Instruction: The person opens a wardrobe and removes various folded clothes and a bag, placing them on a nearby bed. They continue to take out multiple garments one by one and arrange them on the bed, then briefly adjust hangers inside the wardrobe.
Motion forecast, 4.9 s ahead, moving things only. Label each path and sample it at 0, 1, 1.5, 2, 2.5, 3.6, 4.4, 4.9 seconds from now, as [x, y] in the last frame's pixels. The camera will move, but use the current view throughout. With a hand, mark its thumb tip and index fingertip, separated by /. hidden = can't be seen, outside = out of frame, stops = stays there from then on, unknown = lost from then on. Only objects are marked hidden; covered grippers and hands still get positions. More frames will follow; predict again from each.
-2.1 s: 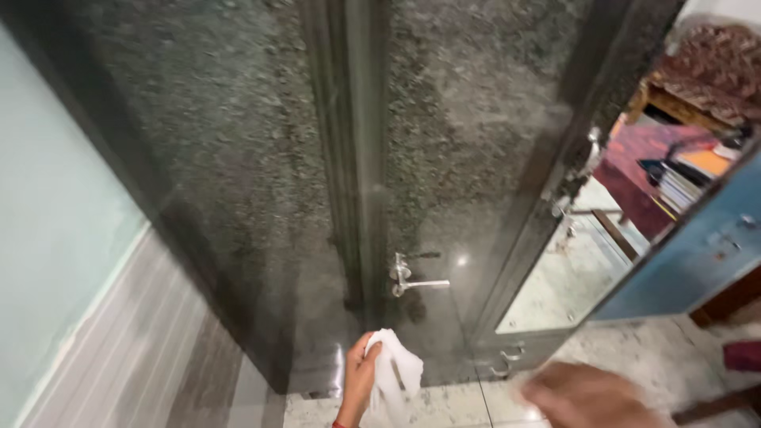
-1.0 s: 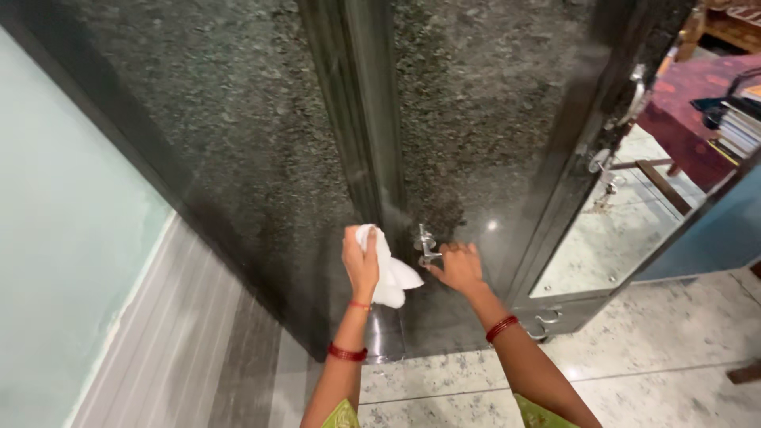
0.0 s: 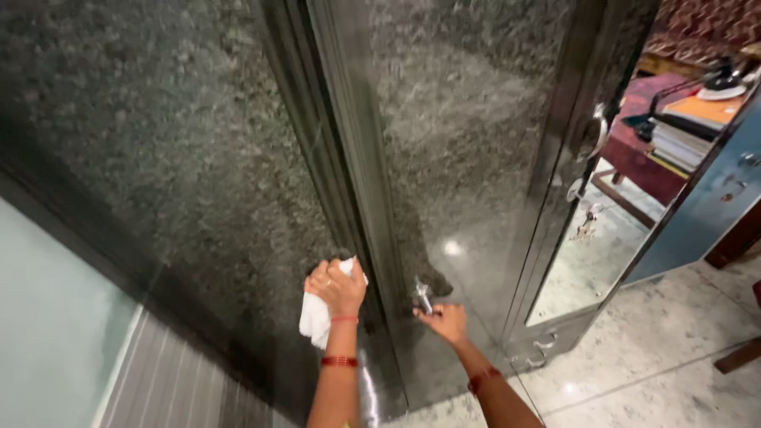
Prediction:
white cloth: [319, 309] [348, 299] [392, 406] [379, 391] [395, 336] [317, 185] [313, 190] [352, 252]
dark wardrobe door with lever handle: [458, 196] [582, 216] [539, 207] stops
dark wardrobe door without handle: [208, 202] [215, 205] [191, 223] [168, 226] [96, 272] [6, 234] stops
plastic container with red lid: hidden hidden [276, 165] [276, 165] [276, 165] [258, 153] [258, 161] [291, 197]
left hand: [354, 257]/[336, 261] [389, 278]/[384, 273] [386, 372]/[381, 383] [362, 365]/[351, 354] [297, 336]/[288, 331] [251, 190]/[257, 186] [239, 195]/[244, 191] [273, 236]/[275, 230]
right hand: [413, 306]/[436, 314] [584, 309]/[572, 304] [474, 308]/[485, 287] [377, 398]/[372, 382] [394, 322]/[403, 323] [283, 179]/[267, 162] [267, 184]/[269, 163] [331, 212]/[345, 210]

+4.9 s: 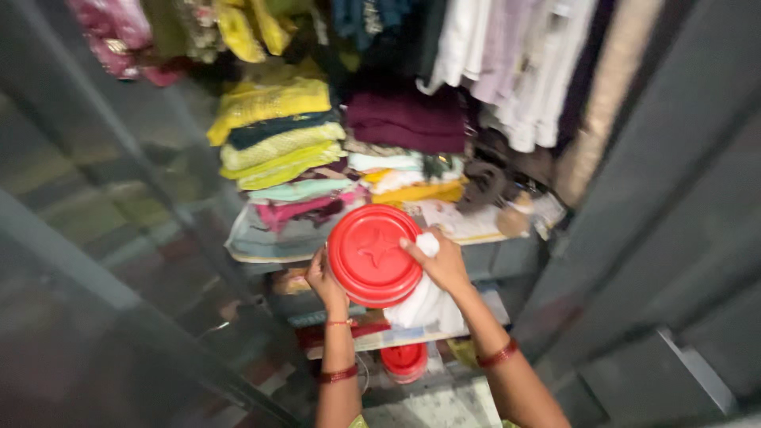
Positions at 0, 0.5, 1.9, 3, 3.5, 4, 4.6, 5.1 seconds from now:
white cloth: [422, 297] outside hidden hidden hidden hidden hidden hidden
plastic container with red lid: [375, 256] [532, 388] hidden hidden hidden hidden hidden hidden
dark brown handbag: [499, 176] [499, 176] [499, 176] [499, 176] [499, 176] [499, 176] [499, 176] [518, 131]
left hand: [327, 251]/[329, 243] [467, 326]/[476, 324] unknown
right hand: [403, 243]/[419, 238] [562, 390]/[565, 397] unknown

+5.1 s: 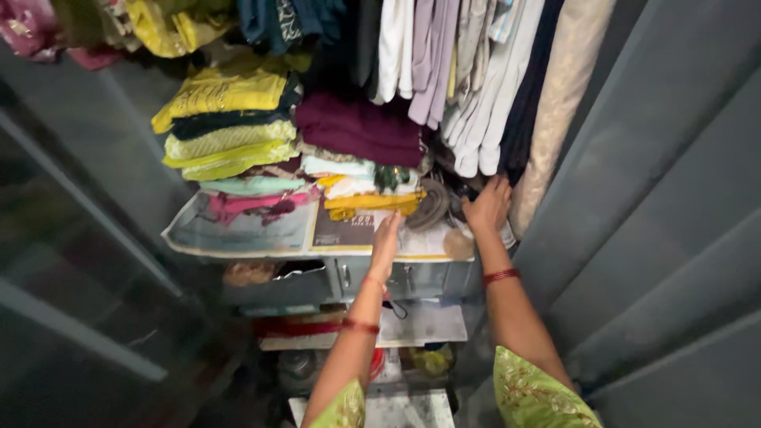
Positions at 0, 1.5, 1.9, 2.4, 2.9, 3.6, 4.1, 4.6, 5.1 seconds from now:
dark brown handbag: [455, 196] outside outside hidden hidden hidden hidden hidden hidden
left hand: [396, 216]/[400, 215] outside outside unknown
right hand: [464, 198]/[496, 175] outside outside unknown

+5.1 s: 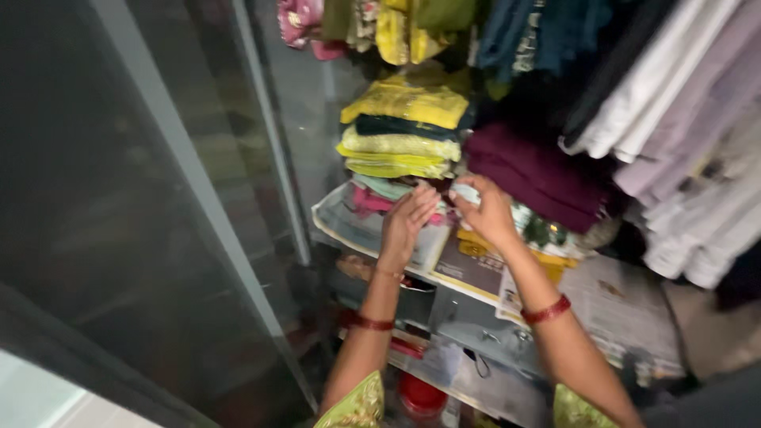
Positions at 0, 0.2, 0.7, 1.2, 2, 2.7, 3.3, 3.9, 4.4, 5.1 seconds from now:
folded yellow and dark teal garments: [407, 107] [407, 107] [409, 114] [400, 112] [368, 169] outside outside hidden hidden hidden
left hand: [410, 198]/[423, 191] [397, 155]/[410, 145] [384, 148]/[391, 151] [372, 130]/[381, 130] [351, 179]/[374, 170] [315, 408]/[365, 390] outside unknown
right hand: [455, 198]/[461, 183] [429, 142]/[434, 123] [412, 129]/[421, 121] [408, 139]/[416, 106] [441, 215]/[432, 207] outside/[468, 419] outside unknown

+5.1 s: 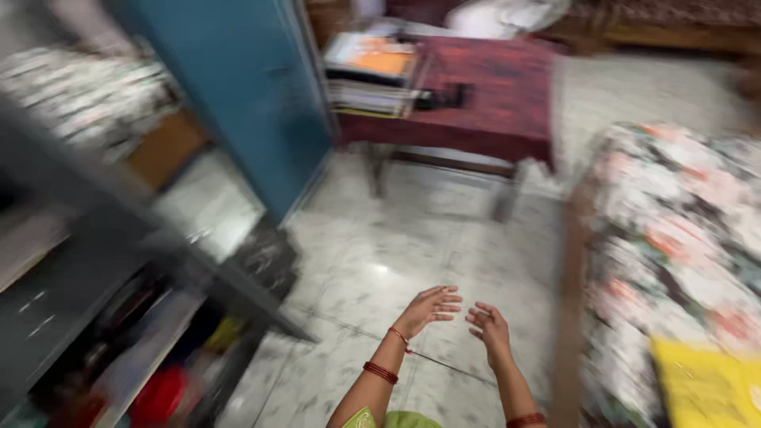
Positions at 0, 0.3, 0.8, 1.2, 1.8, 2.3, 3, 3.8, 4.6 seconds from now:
left hand: [445, 287]/[457, 287] [192, 320]/[209, 305] outside outside outside outside outside outside outside
right hand: [480, 311]/[478, 303] [295, 303]/[290, 299] [93, 389]/[72, 394] outside outside outside outside outside outside

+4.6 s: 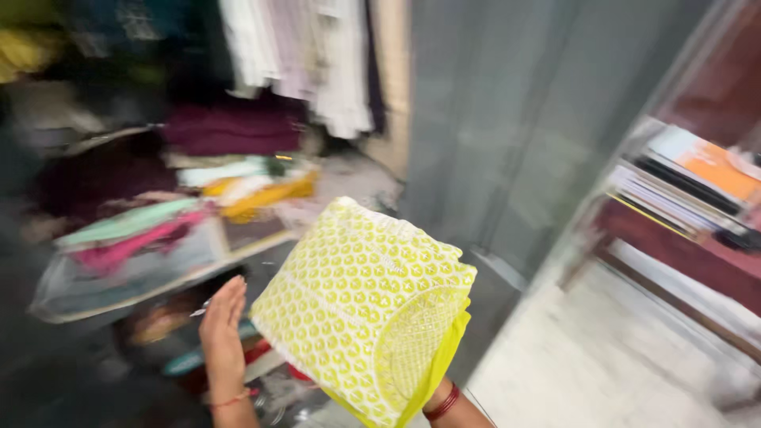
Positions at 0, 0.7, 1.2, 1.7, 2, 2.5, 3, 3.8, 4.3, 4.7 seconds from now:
folded lime-green patterned garments: [366, 309] outside outside outside outside outside outside hidden hidden hidden
left hand: [233, 303]/[219, 282] outside outside outside outside outside outside [749, 361]/[746, 361] [680, 302]/[679, 303] [673, 290]/[671, 292]
right hand: [393, 314]/[366, 307] outside outside unknown

